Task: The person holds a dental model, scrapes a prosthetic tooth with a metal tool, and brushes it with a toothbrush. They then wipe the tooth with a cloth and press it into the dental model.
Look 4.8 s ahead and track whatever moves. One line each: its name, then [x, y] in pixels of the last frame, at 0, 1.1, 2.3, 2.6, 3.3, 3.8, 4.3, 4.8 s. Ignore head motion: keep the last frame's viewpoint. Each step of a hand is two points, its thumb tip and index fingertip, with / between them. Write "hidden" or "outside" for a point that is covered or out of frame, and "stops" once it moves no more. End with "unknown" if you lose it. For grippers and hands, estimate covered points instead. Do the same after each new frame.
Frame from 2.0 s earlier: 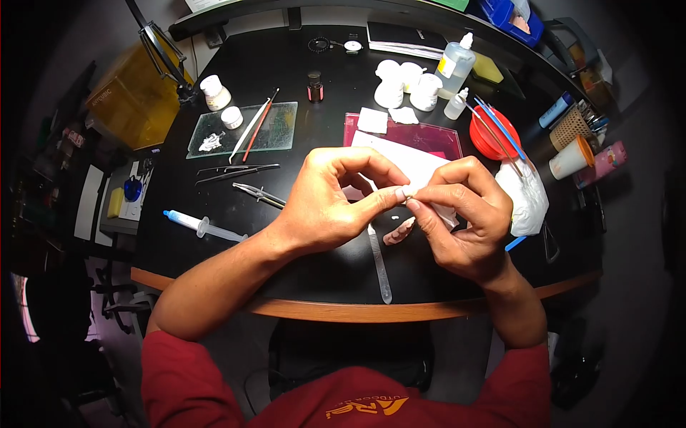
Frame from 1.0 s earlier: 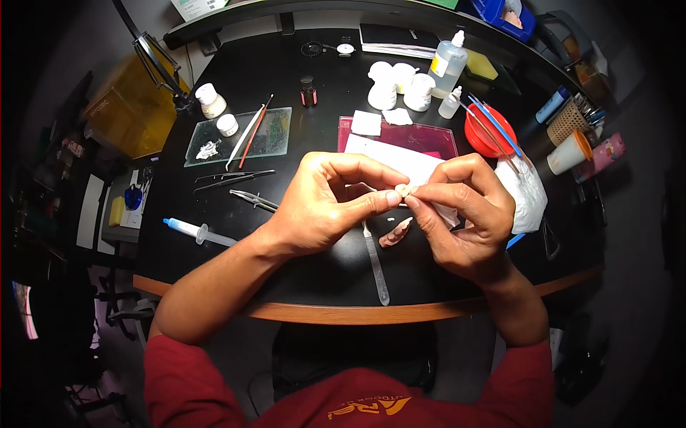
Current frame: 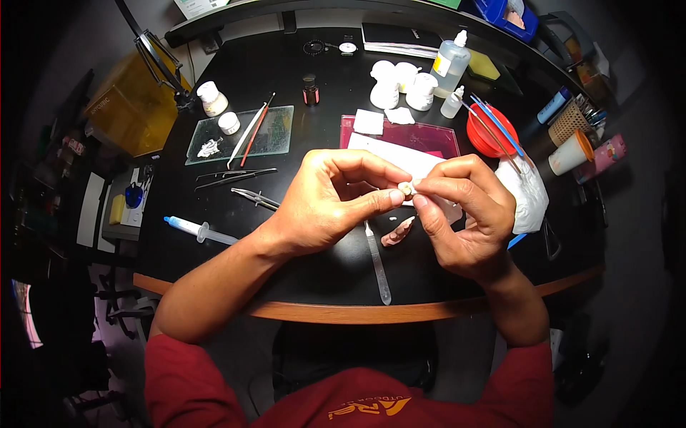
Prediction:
small prosthetic tooth crown: [405, 189] [406, 191] hidden hidden [376, 177] [394, 186] [394, 178] [390, 184]
left hand: [399, 202]/[406, 182] [398, 204]/[407, 184] [381, 183]/[395, 167] [369, 176]/[383, 161] [372, 179]/[377, 166] [385, 191]/[397, 175] [392, 190]/[397, 163] [388, 195]/[397, 173]
right hand: [423, 197]/[423, 187] [420, 195]/[420, 188] [413, 211]/[414, 204] [408, 203]/[408, 196] [406, 213]/[408, 204] [423, 193]/[433, 184] [424, 194]/[430, 190] [418, 207]/[423, 201]

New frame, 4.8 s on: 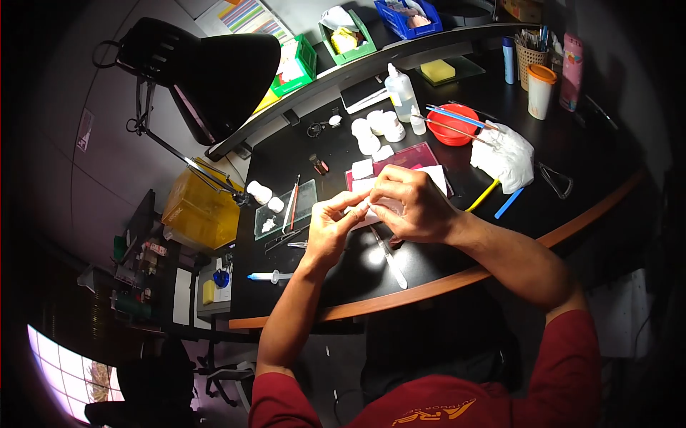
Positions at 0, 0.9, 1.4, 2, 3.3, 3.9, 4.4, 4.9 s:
left hand: [366, 209]/[370, 194] [345, 201]/[359, 190] [346, 201]/[359, 193] [346, 203]/[356, 189] [360, 210]/[366, 197] [361, 206]/[368, 197] stops

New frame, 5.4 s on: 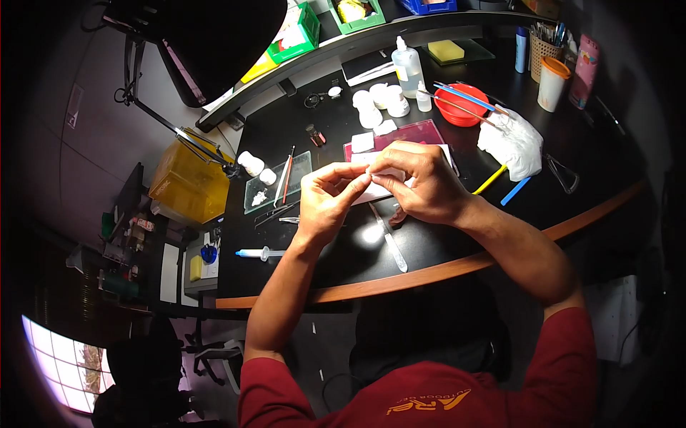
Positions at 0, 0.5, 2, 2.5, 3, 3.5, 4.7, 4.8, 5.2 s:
crumpled white tissue: [394, 175] [397, 179] [393, 177] [394, 178] [390, 173] [391, 178] [382, 177] stops
left hand: [367, 180]/[367, 167] [366, 182]/[364, 164] [368, 183]/[345, 139] [368, 183]/[349, 142] [369, 185]/[352, 146] [370, 182]/[351, 145] [368, 184]/[351, 149] stops

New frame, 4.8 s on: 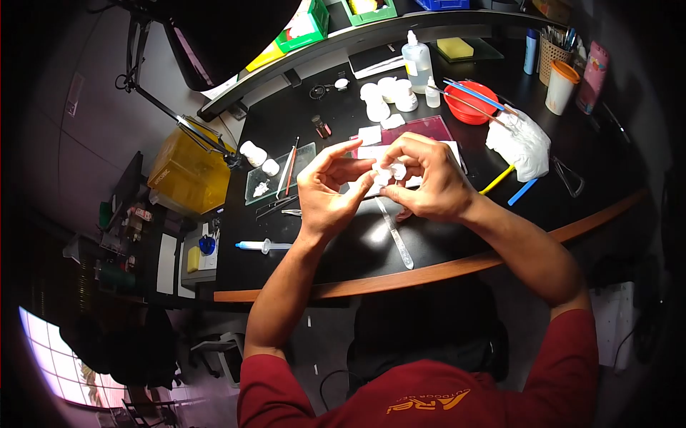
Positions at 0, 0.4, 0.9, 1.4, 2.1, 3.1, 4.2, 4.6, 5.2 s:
small prosthetic tooth crown: [375, 169] [379, 170] [378, 166] [378, 170] [377, 175] [370, 168] [361, 168] [372, 178] [364, 176]
crumpled white tissue: [390, 172] [392, 172] [393, 163] [394, 165] [397, 166] [398, 180] [368, 241] stops
pink dental model with teeth: [403, 215] [403, 215] [403, 215] [403, 215] [403, 215] [403, 215] [398, 201] [396, 187] [394, 183]
left hand: [376, 177]/[361, 142] [378, 177]/[364, 143] [375, 176]/[367, 149] [377, 179]/[372, 158] [375, 180]/[372, 165] [366, 174]/[368, 165] [356, 173]/[358, 164] [368, 184]/[373, 177] [363, 185]/[363, 179]
right hand: [383, 182]/[388, 170] [392, 172]/[385, 165] [388, 171]/[384, 165] [387, 169]/[384, 170] [394, 172]/[389, 168] [392, 188]/[388, 177] [402, 206]/[394, 198] [395, 190]/[392, 187] [394, 184]/[390, 182]

